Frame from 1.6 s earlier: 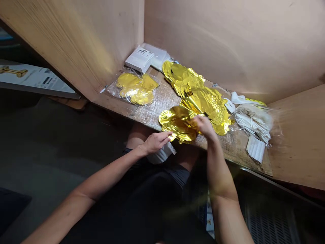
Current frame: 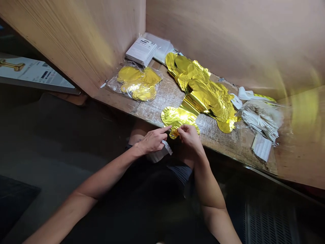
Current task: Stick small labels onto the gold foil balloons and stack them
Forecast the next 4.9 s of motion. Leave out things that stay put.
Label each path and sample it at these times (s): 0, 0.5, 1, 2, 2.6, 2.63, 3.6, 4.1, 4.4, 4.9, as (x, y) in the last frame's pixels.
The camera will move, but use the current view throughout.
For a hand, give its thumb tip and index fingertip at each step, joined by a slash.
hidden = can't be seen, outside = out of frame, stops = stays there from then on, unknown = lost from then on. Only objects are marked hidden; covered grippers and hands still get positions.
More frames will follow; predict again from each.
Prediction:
white label sheet: (160, 152) (159, 148) (167, 145) (165, 148) (152, 153) (152, 152) (157, 146) (160, 142) (162, 146) (154, 156)
gold foil balloon: (180, 119) (181, 118) (187, 114) (212, 100) (212, 100) (212, 100) (212, 100) hidden hidden hidden
gold foil balloon: hidden hidden (179, 119) (179, 119) (179, 118) (179, 117) (179, 118) (207, 102) stops
left hand: (207, 144)/(211, 145) (206, 141)/(210, 143) (208, 142)/(213, 142) (219, 135)/(218, 137) (215, 136)/(214, 138) (214, 136)/(214, 138) (216, 141)/(216, 142) (216, 131)/(213, 132) (214, 130)/(210, 133) (210, 133)/(206, 136)

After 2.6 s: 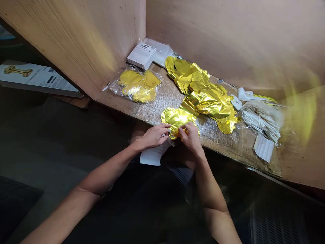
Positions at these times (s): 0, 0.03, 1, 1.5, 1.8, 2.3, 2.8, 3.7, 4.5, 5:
white label sheet: (154, 154) (153, 153) (158, 146) (161, 143) (163, 147) (155, 156) (146, 152) (165, 144) (154, 158) (163, 152)
gold foil balloon: (180, 119) (180, 119) (180, 119) (206, 103) (206, 103) (206, 103) (206, 103) hidden hidden hidden
gold foil balloon: hidden hidden hidden (179, 122) (179, 122) (179, 122) (178, 120) (210, 99) stops
left hand: (215, 137)/(215, 139) (214, 137)/(214, 139) (216, 142)/(217, 143) (216, 131)/(213, 133) (214, 131)/(210, 134) (210, 134)/(207, 137) (210, 140)/(209, 141) (215, 133)/(213, 135) (207, 131)/(204, 133) (219, 142)/(217, 142)
right hand: (227, 130)/(227, 134) (226, 130)/(226, 134) (244, 117)/(245, 122) (226, 137)/(223, 134) (228, 141)/(220, 138) (224, 139)/(223, 140) (228, 130)/(230, 131) (249, 123)/(247, 120) (224, 144)/(222, 134) (221, 143)/(220, 137)

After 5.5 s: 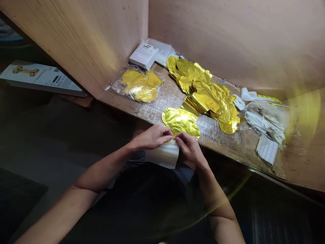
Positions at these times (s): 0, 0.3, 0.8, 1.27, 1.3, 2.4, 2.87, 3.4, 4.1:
white label sheet: (164, 155) (161, 154) (158, 160) (155, 148) (154, 148) (201, 174) (180, 180) (164, 153) (169, 149)
gold foil balloon: (181, 121) (181, 121) (181, 121) (182, 118) (182, 118) (211, 98) stops
left hand: (219, 139)/(218, 142) (220, 138)/(217, 143) (218, 136)/(214, 141) (209, 137)/(210, 138) (209, 137)/(210, 138) (216, 151)/(221, 143) (211, 146)/(213, 122) unknown
right hand: (223, 140)/(222, 142) (222, 142)/(219, 141) (226, 141)/(223, 141) (228, 129)/(231, 131) (228, 129)/(231, 131) (234, 152)/(227, 145) unknown

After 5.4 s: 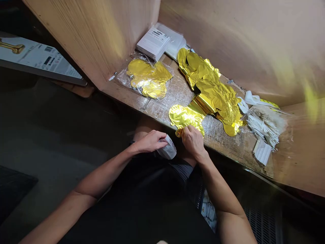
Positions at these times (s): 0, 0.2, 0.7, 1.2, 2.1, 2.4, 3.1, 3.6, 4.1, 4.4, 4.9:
white label sheet: (167, 148) (166, 146) (170, 143) (178, 135) (176, 146) (169, 144) (167, 144) (169, 144) (169, 146) (169, 146) (176, 146)
gold foil balloon: (186, 118) (186, 118) (187, 114) (225, 96) (221, 99) (221, 99) (221, 99) (221, 99) (221, 99) (221, 99) hidden
gold foil balloon: hidden hidden hidden (190, 119) (190, 119) (186, 116) (186, 116) (185, 115) (184, 114) (182, 114) (220, 97)
left hand: (213, 145)/(212, 146) (213, 142)/(215, 145) (215, 143)/(215, 146) (221, 139)/(224, 136) (220, 142)/(225, 122) (215, 141)/(226, 125) (213, 138)/(225, 125) (216, 142)/(232, 134) (216, 141)/(231, 133) (216, 141)/(231, 133) (218, 141)/(226, 126)
right hand: (231, 133)/(231, 136) (229, 134)/(229, 135) (232, 131)/(233, 133) (278, 108)/(271, 119) (232, 135)/(231, 138) (235, 128)/(235, 132) (233, 132)/(234, 129) (241, 123)/(245, 129) (242, 122)/(245, 127) (241, 123)/(245, 127) (233, 146)/(233, 139)

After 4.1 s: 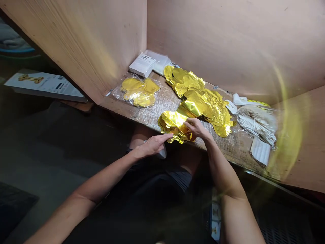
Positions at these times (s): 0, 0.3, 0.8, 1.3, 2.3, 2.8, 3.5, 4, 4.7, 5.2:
white label sheet: (161, 152) (161, 153) (164, 148) (160, 151) (162, 152) (163, 155) (157, 159) (157, 157) (163, 150) (165, 145)
gold foil balloon: (176, 123) (175, 123) (206, 105) (206, 105) (206, 105) (206, 105) (206, 105) (206, 105) (206, 105) hidden
gold foil balloon: hidden hidden (176, 125) (176, 125) (176, 125) (176, 125) (177, 128) (175, 129) (179, 122) (186, 115)
left hand: (207, 146)/(221, 137) (207, 146)/(221, 137) (204, 144)/(210, 128) (210, 149)/(212, 143) (208, 151)/(207, 150) (207, 153)/(208, 153) (202, 155)/(199, 157) (201, 153)/(202, 155) (204, 154)/(210, 151) (210, 151)/(218, 149)
right hand: (229, 126)/(233, 130) (229, 127)/(234, 130) (217, 146)/(219, 141) (218, 141)/(219, 142) (215, 144)/(214, 145) (219, 142)/(219, 146) (220, 136)/(221, 139) (228, 124)/(227, 130) (221, 134)/(227, 138) (246, 109)/(250, 117)

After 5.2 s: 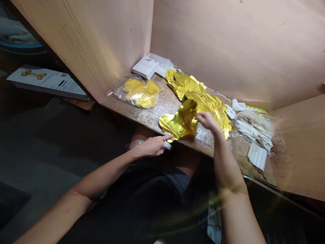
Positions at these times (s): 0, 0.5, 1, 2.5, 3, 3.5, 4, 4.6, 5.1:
white label sheet: (165, 145) (159, 153) (159, 150) (181, 171) (142, 175) (156, 152) (142, 137) (164, 153) (171, 152)
gold foil balloon: (187, 115) (209, 104) stops
gold foil balloon: (170, 126) (170, 126) (170, 126) (170, 126) (170, 126) (176, 123) (179, 121) stops
left hand: (209, 152)/(217, 150) (206, 143)/(209, 131) (205, 152)/(208, 132) (201, 168)/(212, 139) (199, 162)/(212, 138) (201, 156)/(213, 151) (200, 150)/(207, 150) (216, 150)/(218, 146) (221, 138)/(218, 142)
right hand: (246, 112)/(249, 120) (216, 146)/(216, 143) (215, 144)/(212, 145) unknown

